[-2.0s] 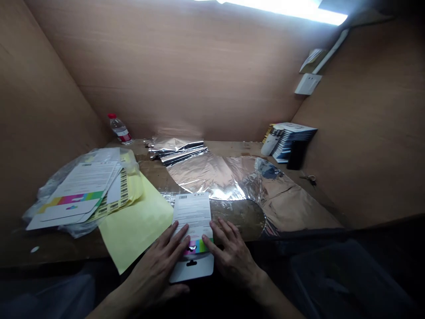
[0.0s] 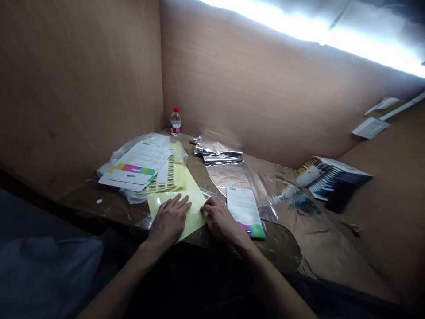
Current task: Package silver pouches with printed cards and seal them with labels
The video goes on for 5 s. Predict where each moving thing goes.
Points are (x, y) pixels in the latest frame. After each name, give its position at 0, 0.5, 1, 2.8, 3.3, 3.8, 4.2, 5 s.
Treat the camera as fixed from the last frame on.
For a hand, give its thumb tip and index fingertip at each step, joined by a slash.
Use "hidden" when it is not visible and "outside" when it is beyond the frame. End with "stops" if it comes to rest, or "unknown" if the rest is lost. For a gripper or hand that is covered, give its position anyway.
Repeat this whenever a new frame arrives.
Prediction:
silver foil pouch: (276, 197) (276, 197) (276, 197) (279, 203) (302, 222) (331, 253) (350, 271) (351, 277)
left hand: (182, 211)/(192, 204) (184, 213)/(193, 204) (204, 217)/(215, 209) unknown
right hand: (209, 215)/(200, 216) (201, 208)/(201, 211) (251, 216)/(252, 217) outside/(416, 288) outside outside outside outside

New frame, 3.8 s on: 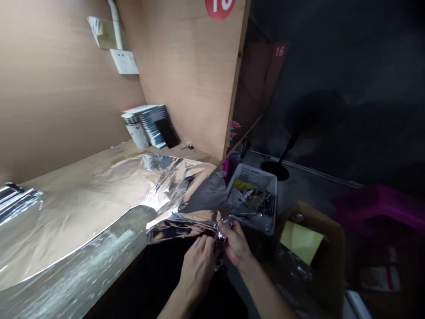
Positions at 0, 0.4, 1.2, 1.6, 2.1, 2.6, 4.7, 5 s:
silver foil pouch: (169, 191) (173, 195) (171, 201) (168, 208) (165, 213) (162, 210) (156, 183) (159, 181)
left hand: (216, 248)/(216, 249) (211, 225)/(211, 232) (192, 294)/(202, 287) (178, 255)/(177, 276) (181, 275)/(174, 297) (171, 257)/(162, 267) (188, 194)/(184, 183) (194, 210)/(190, 187)
right hand: (219, 222)/(220, 224) (223, 259)/(218, 250) (210, 237)/(210, 245) (208, 250)/(217, 228) (201, 250)/(201, 263) (212, 235)/(211, 246) (213, 172)/(215, 182) (221, 190)/(220, 193)

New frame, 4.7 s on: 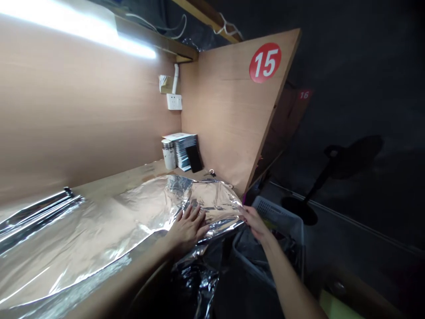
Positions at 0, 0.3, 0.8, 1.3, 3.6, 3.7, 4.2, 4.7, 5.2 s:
silver foil pouch: (179, 208) (183, 207) (175, 200) (149, 216) (96, 253) (102, 250) (172, 229) (159, 225) (161, 223)
left hand: (209, 227)/(205, 213) (214, 250)/(211, 219) (179, 206)/(182, 207) (146, 207)/(145, 201) outside outside unknown
right hand: (238, 207)/(237, 218) (245, 231)/(243, 233) (217, 163)/(214, 160) (164, 201)/(168, 190) (134, 221)/(145, 219) (145, 222)/(155, 222) (209, 198)/(213, 198) (205, 185)/(205, 182) (195, 187)/(190, 193)

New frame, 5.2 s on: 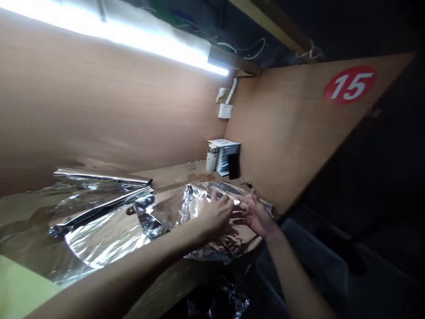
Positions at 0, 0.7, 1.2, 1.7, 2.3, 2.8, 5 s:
silver foil pouch: (209, 222) (216, 222) (210, 235) (185, 261) (187, 266) (203, 235) (194, 248)
left hand: (232, 218)/(236, 207) (186, 244)/(185, 224) (188, 209)/(182, 215) (149, 232)/(141, 248) (125, 284)/(147, 259) (183, 232)/(171, 241) (167, 284)/(180, 270)
right hand: (243, 196)/(233, 200) (246, 193)/(249, 195) (247, 194)/(248, 198) (216, 197)/(218, 192) (209, 317)/(198, 298) (230, 248)/(228, 254) unknown

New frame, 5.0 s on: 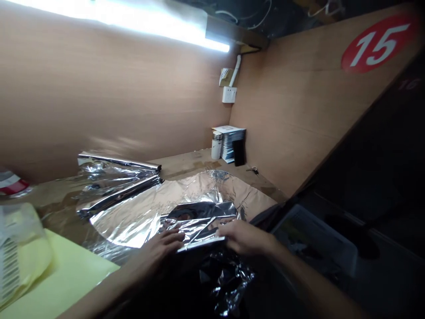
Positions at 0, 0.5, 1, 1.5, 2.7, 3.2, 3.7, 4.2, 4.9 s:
silver foil pouch: (199, 226) (201, 214) (197, 226) (159, 242) (67, 310) outside (103, 289) (82, 305) (77, 258)
left hand: (177, 255)/(188, 244) (195, 220)/(197, 206) (192, 249)/(194, 216) unknown

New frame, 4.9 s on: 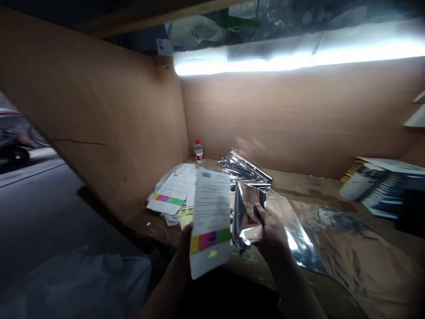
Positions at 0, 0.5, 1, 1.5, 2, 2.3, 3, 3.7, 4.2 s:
white printed card sleeve with rainbow stripe: (211, 220) (217, 210) (215, 209) (214, 207) (229, 199) (237, 206) (262, 228) (260, 246) (262, 239)
silver foil pouch: (249, 214) (246, 232) (243, 250) (244, 267) (247, 241) (247, 236) hidden hidden hidden
left hand: (193, 221)/(219, 220) (204, 219)/(223, 206) unknown

